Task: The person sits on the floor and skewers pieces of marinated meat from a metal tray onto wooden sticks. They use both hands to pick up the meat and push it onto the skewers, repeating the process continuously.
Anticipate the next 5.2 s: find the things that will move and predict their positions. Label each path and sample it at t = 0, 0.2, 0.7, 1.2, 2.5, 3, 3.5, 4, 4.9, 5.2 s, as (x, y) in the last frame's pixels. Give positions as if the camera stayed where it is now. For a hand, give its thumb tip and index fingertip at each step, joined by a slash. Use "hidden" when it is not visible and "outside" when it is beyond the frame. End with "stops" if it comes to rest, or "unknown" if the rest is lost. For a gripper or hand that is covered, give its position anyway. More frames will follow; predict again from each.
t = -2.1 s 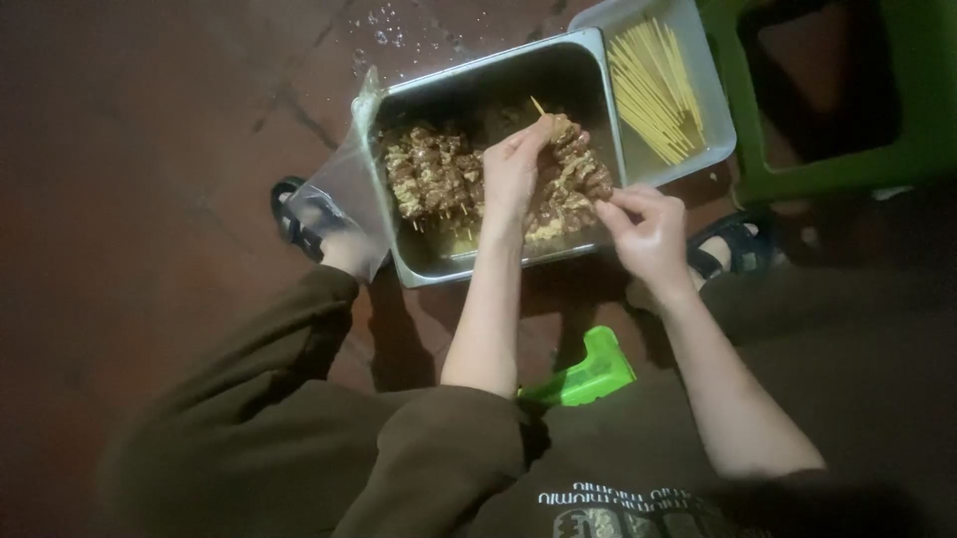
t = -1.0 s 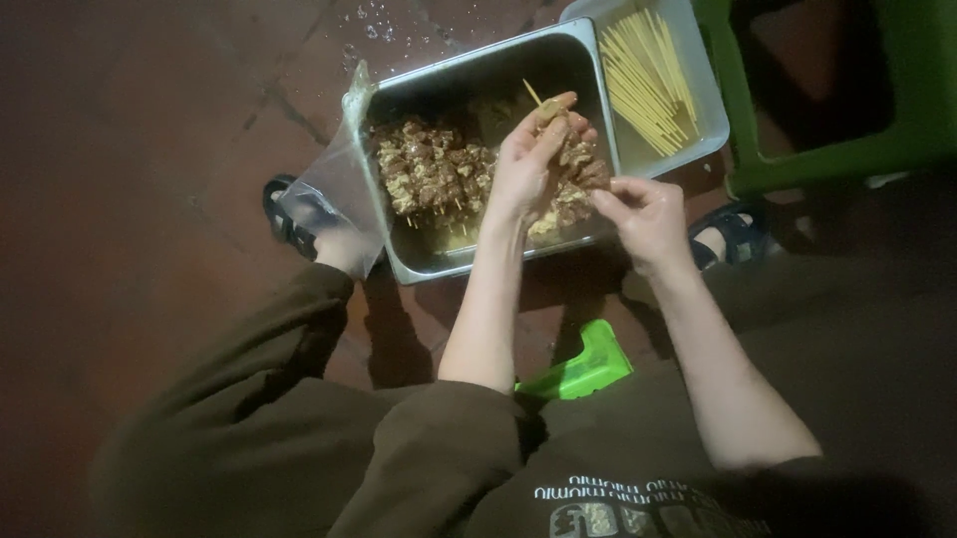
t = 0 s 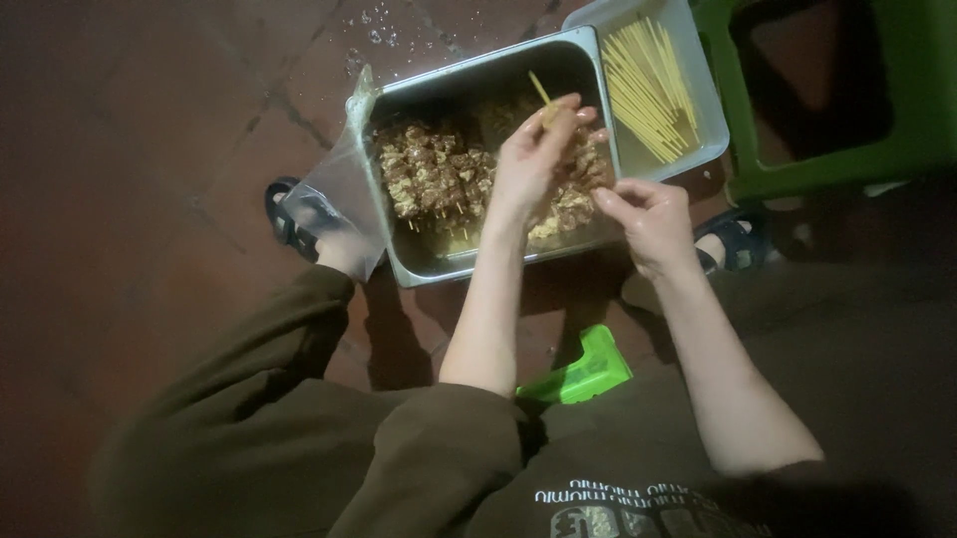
wooden skewer with meat: (577, 145) (579, 142) (602, 147) (607, 139) (591, 129) (617, 151) (604, 151) (562, 179) (567, 176) (567, 167)
dark marinated meat piece: hidden hidden hidden hidden hidden hidden hidden (510, 147) (521, 119) (532, 117)
left hand: (573, 113)/(577, 95) (589, 127)/(576, 93) (562, 181)/(565, 172) (566, 214)/(569, 208) (540, 167)/(546, 169) (530, 156)/(546, 145) (564, 230)/(566, 220) (514, 148)/(505, 144) (519, 134)/(522, 107) (539, 136)/(528, 92)
right hand: (591, 186)/(601, 196) (594, 190)/(605, 193) (608, 186)/(614, 194) (611, 183)/(618, 189) (604, 176)/(613, 187) (622, 193)/(631, 203) (613, 196)/(619, 204) (587, 219)/(595, 228) (589, 211)/(594, 221) (590, 210)/(587, 205)

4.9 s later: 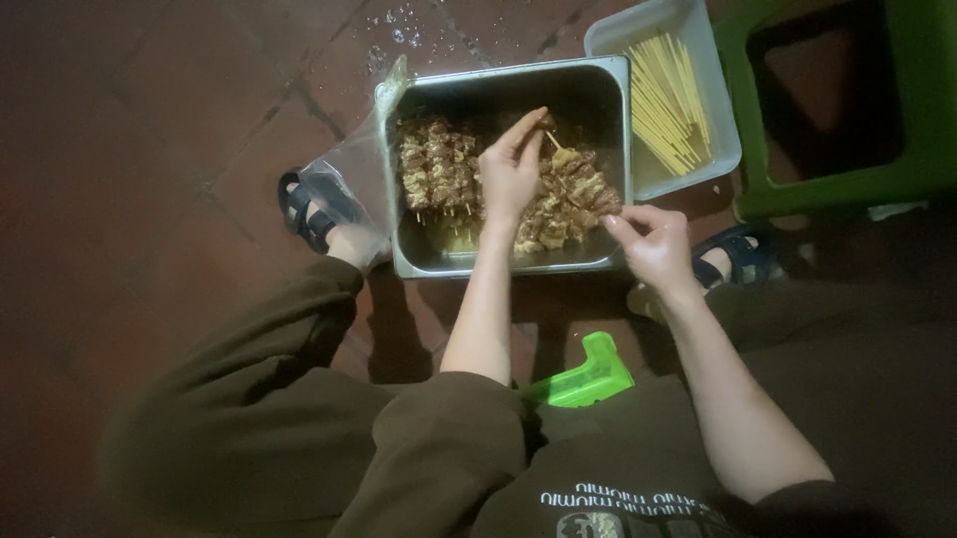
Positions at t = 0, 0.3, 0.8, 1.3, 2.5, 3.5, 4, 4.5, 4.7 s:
wooden skewer with meat: (585, 181) (586, 172) (578, 173) (574, 168) (581, 170) (583, 162) (589, 151) (586, 150) (580, 157)
dark marinated meat piece: (544, 121) (554, 121) (525, 118) (537, 133) (544, 134) (567, 121) (569, 102) (567, 102) (561, 108)
left hand: (541, 136)/(546, 109) (560, 140)/(552, 96) (530, 120)/(530, 112) (532, 130)/(523, 115) (535, 122)/(536, 108) (552, 112)/(567, 106) (595, 137)/(595, 119) (580, 126)/(596, 121) (574, 124)/(570, 109)
right hand: (605, 218)/(609, 227) (606, 216)/(603, 212) (605, 216)/(606, 224) (619, 214)/(621, 209) (628, 213)/(625, 210) (610, 210)/(618, 236) (601, 196)/(610, 206) (599, 201)/(609, 201) (592, 205)/(601, 209)

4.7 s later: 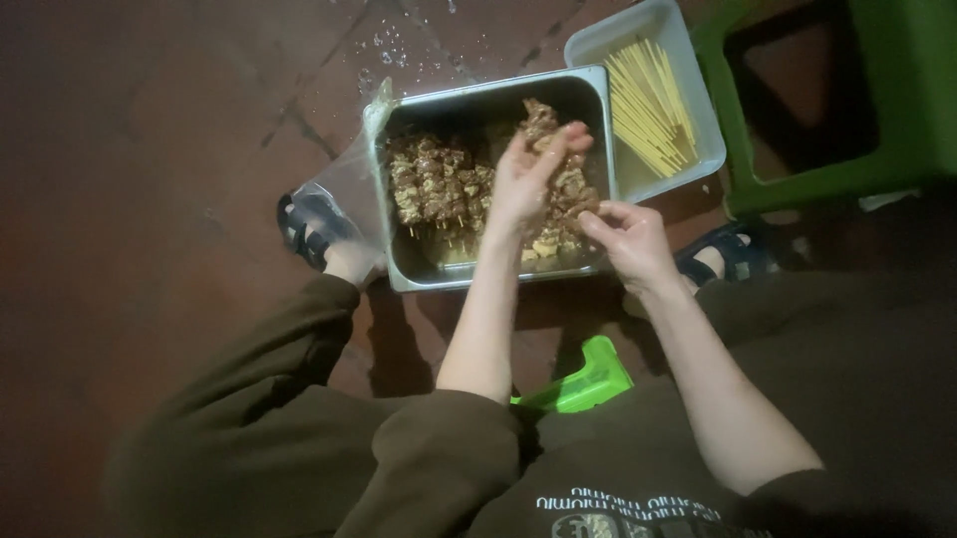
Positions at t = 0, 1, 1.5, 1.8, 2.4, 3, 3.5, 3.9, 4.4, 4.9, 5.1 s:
wooden skewer with meat: (562, 166) (559, 172) (559, 166) (565, 182) (585, 175) (583, 180) (572, 190) (591, 175) (597, 174) (582, 184) (564, 185)
dark marinated meat piece: (540, 120) (533, 130) (538, 124) (543, 144) (568, 142) (564, 148) (551, 158) (573, 143) (580, 140) (563, 150) (541, 156)
left hand: (553, 134)/(550, 120) (549, 135)/(545, 115) (542, 131)/(551, 117) (530, 130)/(554, 133) (531, 210)/(521, 211) (535, 217)/(532, 218) (507, 177)/(502, 158) (519, 192)/(524, 184) (514, 190)/(513, 188) (515, 183)/(512, 179) (519, 167)/(513, 146)
right hand: (577, 212)/(586, 215) (575, 213)/(591, 225) (576, 212)/(590, 213) (586, 226)/(591, 216) (605, 219)/(617, 220) (605, 222)/(615, 221) (597, 229)/(609, 225) (611, 217)/(619, 217) (614, 214)/(625, 212) (604, 223)/(612, 221) (595, 224)/(604, 221)

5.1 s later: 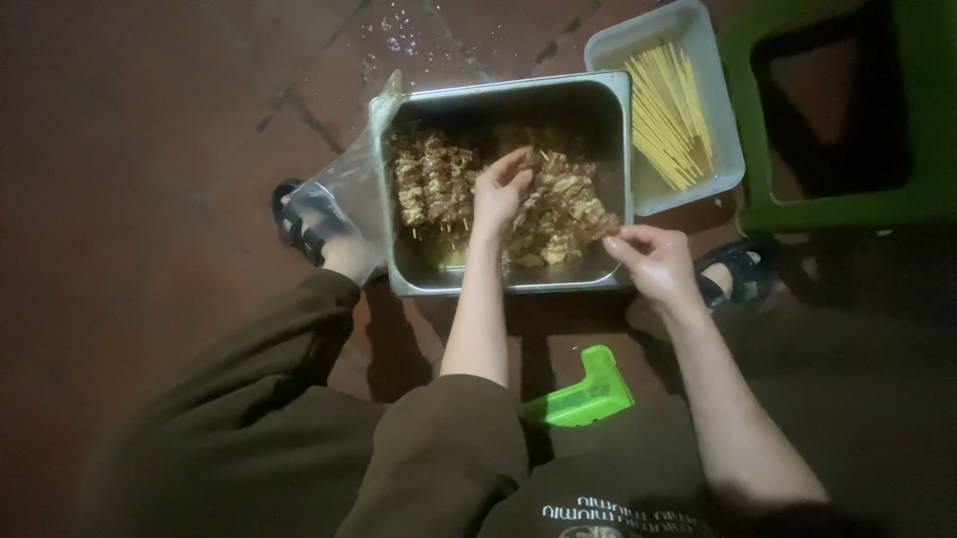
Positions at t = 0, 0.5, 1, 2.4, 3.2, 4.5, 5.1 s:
wooden skewer with meat: (576, 194) (570, 195) (574, 189) (573, 194) (578, 197) (582, 191) (598, 187)
dark marinated meat piece: (553, 163) (547, 159) (556, 153) (547, 160) (554, 161) (556, 161) (579, 156)
pale marinated meat piece: (529, 158) (519, 150) (533, 145) (525, 131) (533, 121) (542, 134) (513, 203)
left hand: (528, 171)/(523, 148) (522, 151)/(515, 135) (544, 155)/(545, 128) (529, 142)/(519, 129) (533, 138)/(526, 116) (529, 148)/(535, 131) (536, 213)/(527, 213)
right hand: (605, 238)/(614, 234) (601, 238)/(609, 239) (603, 233)/(611, 238) (601, 242)/(608, 246) (611, 241)/(620, 246) (617, 239)/(619, 231) (627, 234)/(633, 233)

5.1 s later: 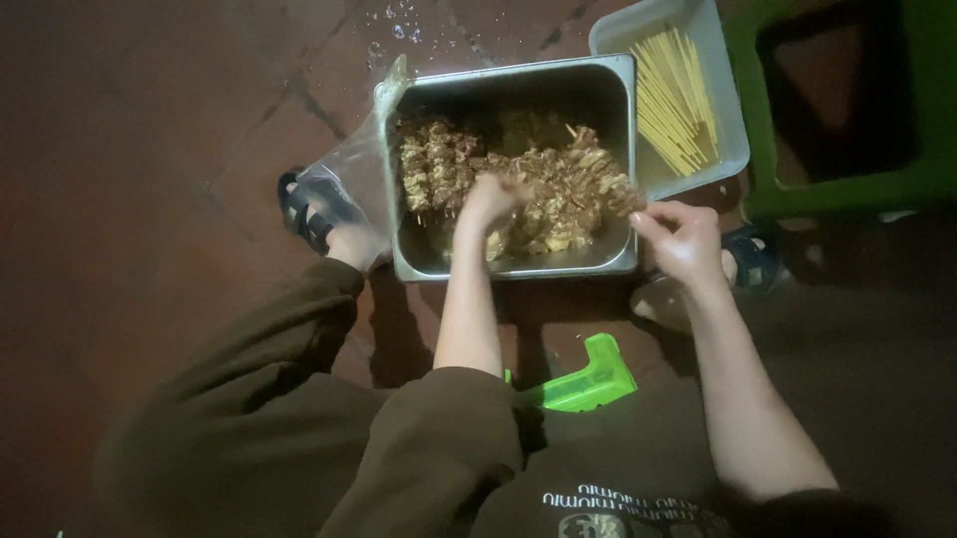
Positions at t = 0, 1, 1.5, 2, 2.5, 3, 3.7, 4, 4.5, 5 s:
wooden skewer with meat: (603, 172) (601, 170) (586, 170) (591, 169) (578, 171) (583, 165) (582, 165) (582, 159) stops
dark marinated meat piece: (583, 140) (582, 134) (562, 132) hidden hidden hidden hidden hidden hidden hidden
marinated meat strip: hidden (519, 129) (540, 112) (570, 121) (530, 123) (546, 117) (531, 109) (546, 106) (553, 113) (551, 113)
left hand: (540, 199)/(531, 200) (510, 122)/(516, 116) (539, 120)/(533, 101) (554, 129)/(572, 108) (510, 112)/(523, 103) (545, 116)/(542, 106) (533, 112)/(522, 95) (543, 114)/(541, 90) (530, 97)/(524, 61) (536, 103)/(538, 81)
right hand: (632, 219)/(637, 218) (623, 216)/(630, 220) (615, 218)/(626, 220) (610, 211)/(617, 226) (612, 220)/(618, 224) (623, 211)/(627, 210) (621, 215)/(623, 218) (622, 211)/(631, 219) stops

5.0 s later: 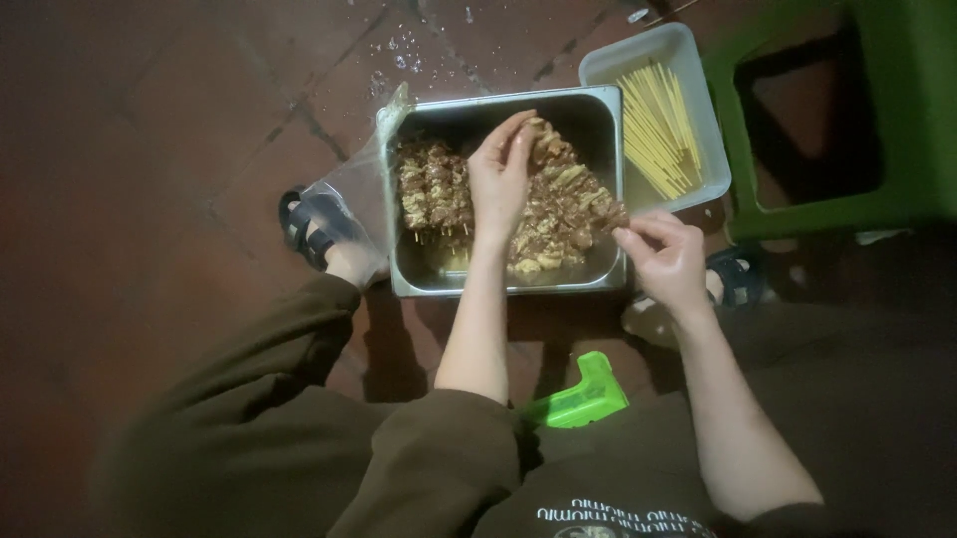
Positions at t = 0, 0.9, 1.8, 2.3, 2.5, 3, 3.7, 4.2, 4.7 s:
wooden skewer with meat: (576, 179) (574, 182) (572, 186) (569, 198) (573, 194) (568, 193) (586, 157) (560, 168) (473, 195)
marinated meat strip: (544, 139) (541, 146) (551, 144) (534, 149) (539, 147) (536, 147) (574, 97) (545, 120) hidden
left hand: (531, 130)/(533, 110) (520, 133)/(526, 124) (538, 139)/(541, 133) (550, 151)/(559, 143) (563, 155)/(570, 144) (559, 159)/(564, 149) (595, 194)/(581, 149) (585, 190)/(575, 158) (454, 156)/(433, 143)
right hand: (614, 232)/(620, 238) (613, 233)/(615, 232) (592, 233)/(609, 259) (587, 239)/(602, 233) (596, 238)/(608, 235) (586, 237)/(601, 232) (600, 224)/(604, 217) (581, 233)/(588, 225) (503, 247)/(509, 235)

